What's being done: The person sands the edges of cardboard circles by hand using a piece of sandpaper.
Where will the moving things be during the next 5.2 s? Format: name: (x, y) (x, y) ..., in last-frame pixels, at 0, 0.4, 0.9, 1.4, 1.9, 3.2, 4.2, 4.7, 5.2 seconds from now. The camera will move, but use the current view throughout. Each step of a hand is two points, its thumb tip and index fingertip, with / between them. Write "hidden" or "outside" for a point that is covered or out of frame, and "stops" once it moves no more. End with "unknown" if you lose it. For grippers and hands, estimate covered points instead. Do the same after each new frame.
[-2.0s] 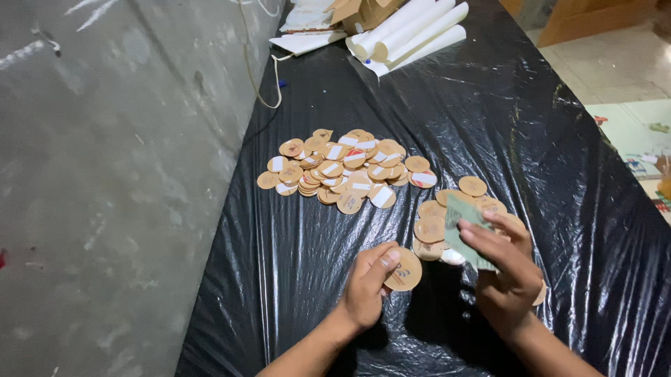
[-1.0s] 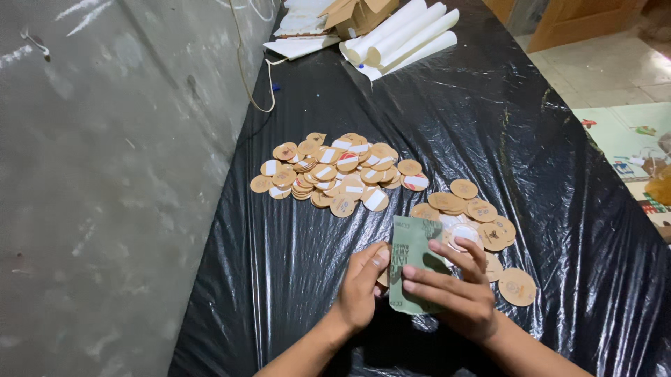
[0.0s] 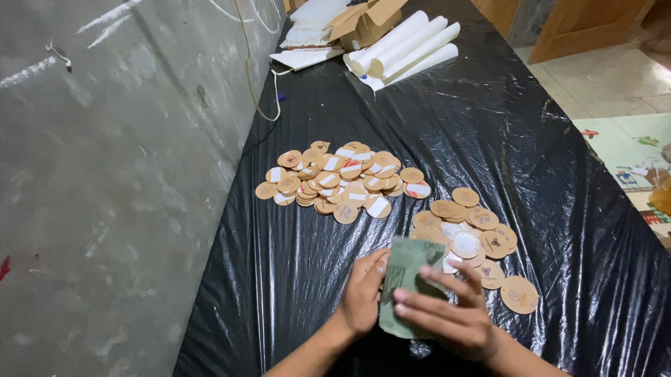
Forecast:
green sandpaper sheet: (411, 287) (422, 267) (408, 284) (412, 277) (411, 273) (418, 262) (446, 237) (452, 248) (426, 256)
brown printed cardboard circle: (384, 281) (392, 280) (383, 278) (386, 275) (384, 274) (387, 271) (398, 258) (407, 261) (396, 259)
left hand: (388, 257)/(408, 268) (396, 262)/(401, 280) (385, 256)/(387, 277) (387, 258)/(396, 275) (385, 256)/(386, 279) (384, 255)/(391, 275) (409, 264)/(406, 257) (408, 271)/(405, 269) (394, 255)/(401, 264)
right hand: (400, 318)/(398, 309) (418, 292)/(413, 281) (402, 316)/(400, 304) (406, 307)/(401, 297) (410, 299)/(400, 289) (415, 285)/(407, 272) (466, 268)/(444, 235) (467, 262)/(454, 252) (416, 284)/(415, 274)

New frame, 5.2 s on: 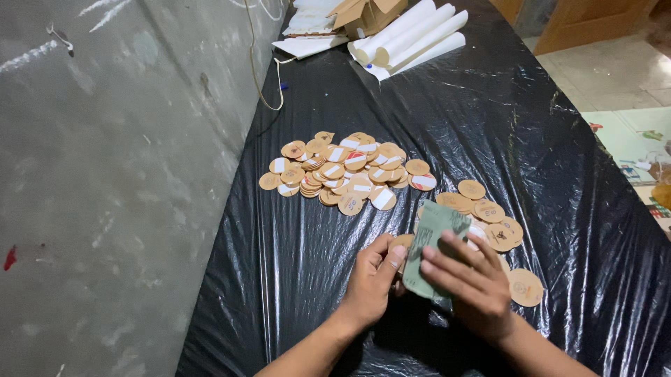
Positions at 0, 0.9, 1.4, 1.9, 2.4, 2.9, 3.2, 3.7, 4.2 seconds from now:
green sandpaper sheet: (435, 249) (435, 247) (428, 253) (430, 253) (439, 257) (427, 263) stops
brown printed cardboard circle: (405, 251) (404, 251) (399, 253) (393, 257) (397, 261) (392, 260) (393, 261) (392, 258) (390, 256)
left hand: (403, 248)/(410, 257) (403, 248)/(409, 260) (398, 246)/(411, 254) (393, 248)/(405, 252) (395, 250)/(395, 266) (391, 246)/(399, 258) (394, 249)/(399, 263) (390, 246)/(401, 254) (384, 245)/(390, 241)
right hand: (425, 276)/(424, 266) (444, 269)/(425, 259) (426, 278)/(420, 267) (440, 280)/(418, 266) (439, 280)/(425, 267) (435, 295)/(411, 273) (426, 287)/(411, 266) (425, 290)/(409, 273) (432, 284)/(412, 269)

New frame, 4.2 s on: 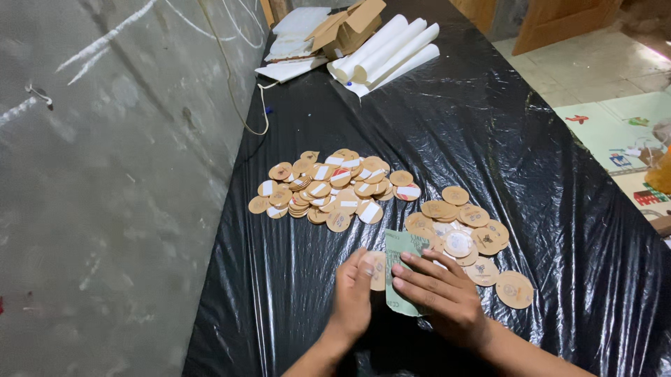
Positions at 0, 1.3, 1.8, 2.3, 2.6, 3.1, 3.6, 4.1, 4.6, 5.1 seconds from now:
green sandpaper sheet: (408, 272) (426, 268) (410, 272) (413, 280) stops
left hand: (370, 261)/(377, 256) (382, 264)/(381, 285) (369, 255)/(382, 268) (379, 262)/(379, 266) (379, 267)/(379, 270) (380, 268)/(380, 270) stops
right hand: (414, 298)/(393, 284) (441, 278)/(420, 270) (422, 295)/(399, 277) (406, 303)/(392, 290) (412, 309)/(388, 295) stops

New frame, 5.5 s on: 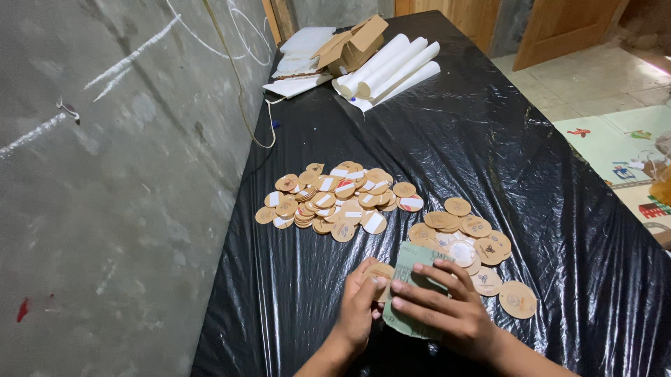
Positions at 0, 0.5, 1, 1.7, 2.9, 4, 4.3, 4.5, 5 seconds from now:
brown printed cardboard circle: (380, 282) (379, 282) (380, 284) (384, 287) (385, 289) (388, 293) (382, 286) (380, 285) (389, 292)
left hand: (386, 278)/(385, 281) (386, 279)/(384, 283) (385, 280)/(382, 283) (388, 284)/(383, 288) (390, 285)/(383, 290) (393, 290)/(383, 295) (383, 280)/(384, 284) (376, 281)/(376, 262) (394, 286)/(390, 292)
right hand: (417, 319)/(394, 300) (419, 322)/(395, 301) (420, 320)/(395, 302) (421, 314)/(397, 300) (418, 310)/(399, 296) (425, 312)/(402, 295) (421, 315)/(401, 299) (415, 323)/(395, 308) (423, 307)/(410, 287)

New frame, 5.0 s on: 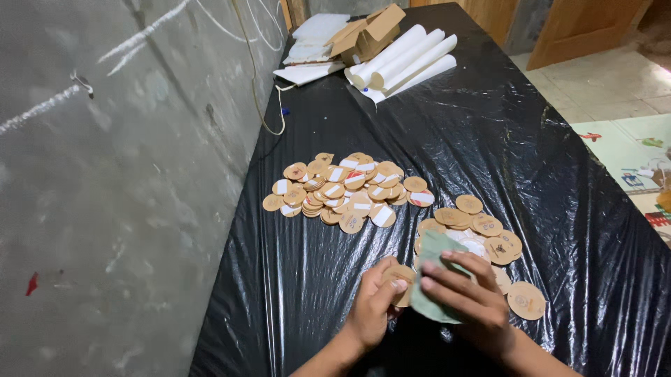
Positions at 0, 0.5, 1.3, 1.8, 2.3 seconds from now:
right hand: (436, 303)/(424, 282) (424, 302)/(413, 289) (425, 314)/(410, 295) stops

